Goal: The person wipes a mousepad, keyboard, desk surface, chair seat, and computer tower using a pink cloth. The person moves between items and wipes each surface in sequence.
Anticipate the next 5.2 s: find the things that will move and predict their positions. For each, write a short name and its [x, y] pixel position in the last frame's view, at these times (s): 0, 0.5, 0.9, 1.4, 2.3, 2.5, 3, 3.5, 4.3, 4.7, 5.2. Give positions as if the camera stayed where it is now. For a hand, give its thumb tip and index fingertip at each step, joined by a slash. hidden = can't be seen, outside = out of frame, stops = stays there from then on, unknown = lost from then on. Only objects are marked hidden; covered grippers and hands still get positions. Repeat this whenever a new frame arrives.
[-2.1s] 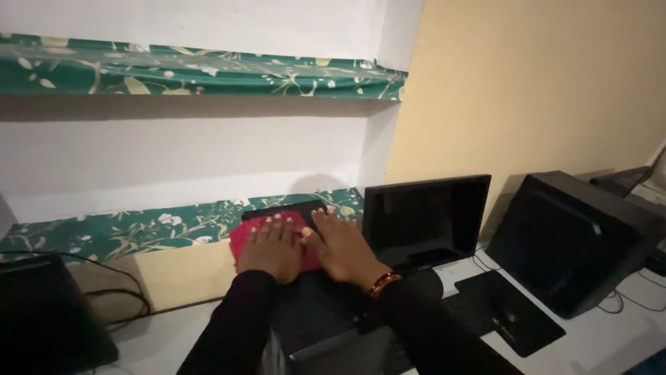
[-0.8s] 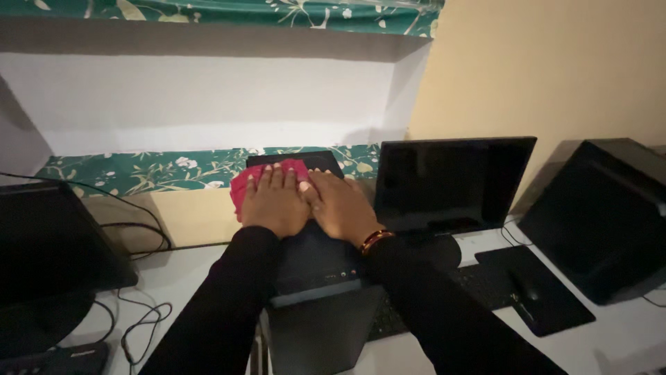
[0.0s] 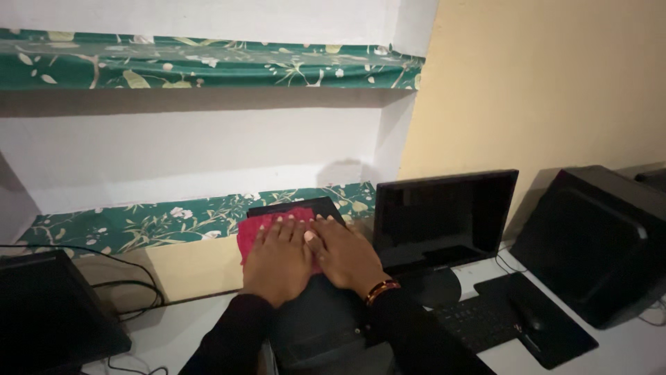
pink cloth: [277, 239] [281, 236] [286, 231] [293, 246] [284, 236] [295, 250] [297, 246] [295, 232] [319, 231] [318, 223] [323, 239]
left hand: [306, 246]/[298, 223] [313, 235]/[300, 216] [299, 231]/[282, 211] [308, 239]/[290, 222] [315, 236]/[298, 213] [319, 252]/[308, 225] [330, 247]/[315, 222] [323, 241]/[312, 212] [286, 238]/[281, 223] [287, 241]/[285, 230] [299, 246]/[288, 233]
right hand: [310, 238]/[313, 222] [317, 233]/[320, 215] [316, 226]/[319, 208] [314, 225]/[318, 212] [320, 222]/[320, 231] [319, 218]/[321, 216] [318, 220]/[320, 214] [317, 219]/[317, 216] [309, 244]/[309, 217] [314, 232]/[318, 208] [315, 256]/[308, 227]

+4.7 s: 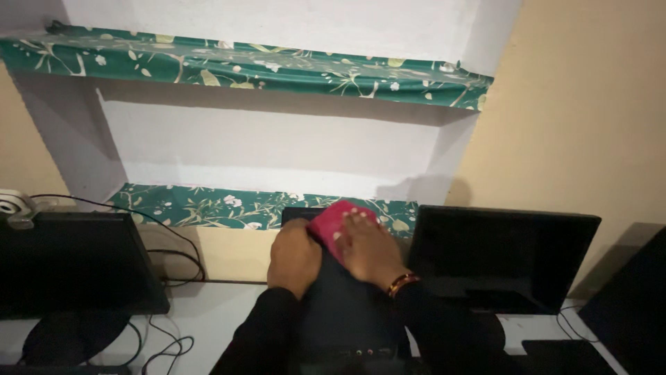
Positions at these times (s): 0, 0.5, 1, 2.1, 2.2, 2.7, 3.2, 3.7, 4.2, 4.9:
pink cloth: [344, 228] [346, 244] [348, 244] [350, 253] [353, 244] [350, 241] [357, 250] [358, 254] [357, 256] [359, 248]
left hand: [309, 239]/[310, 229] [321, 246]/[313, 232] [317, 240]/[314, 230] [319, 237]/[317, 232] [319, 235]/[316, 235] [320, 235]/[316, 233] [323, 236]/[316, 243] [331, 246]/[319, 242] [329, 244]/[318, 245] [323, 251]/[320, 242]
right hand: [338, 236]/[347, 213] [333, 259]/[333, 230] [328, 260]/[335, 231] [332, 271]/[339, 238] [338, 262]/[350, 231] [327, 264]/[336, 228] [340, 267]/[356, 234] [341, 276]/[358, 239] [341, 272]/[360, 238] [349, 265]/[366, 235]

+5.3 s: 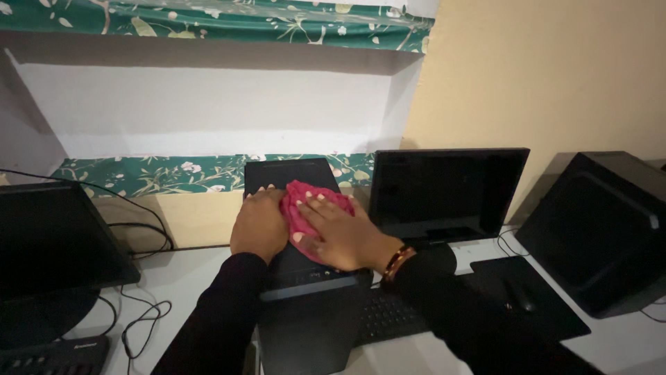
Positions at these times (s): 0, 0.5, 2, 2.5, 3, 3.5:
pink cloth: [315, 217] [310, 204] [309, 191] [309, 187] [304, 187] [312, 192]
left hand: [280, 203]/[284, 193] [279, 211]/[278, 202] [279, 210]/[277, 198] [275, 210]/[275, 200] [277, 210]/[274, 204] [283, 216]/[278, 200]
right hand: [299, 239]/[305, 202] [290, 224]/[303, 191] [294, 208]/[309, 180] [293, 208]/[313, 177] [282, 211]/[292, 180] [295, 211]/[313, 182]

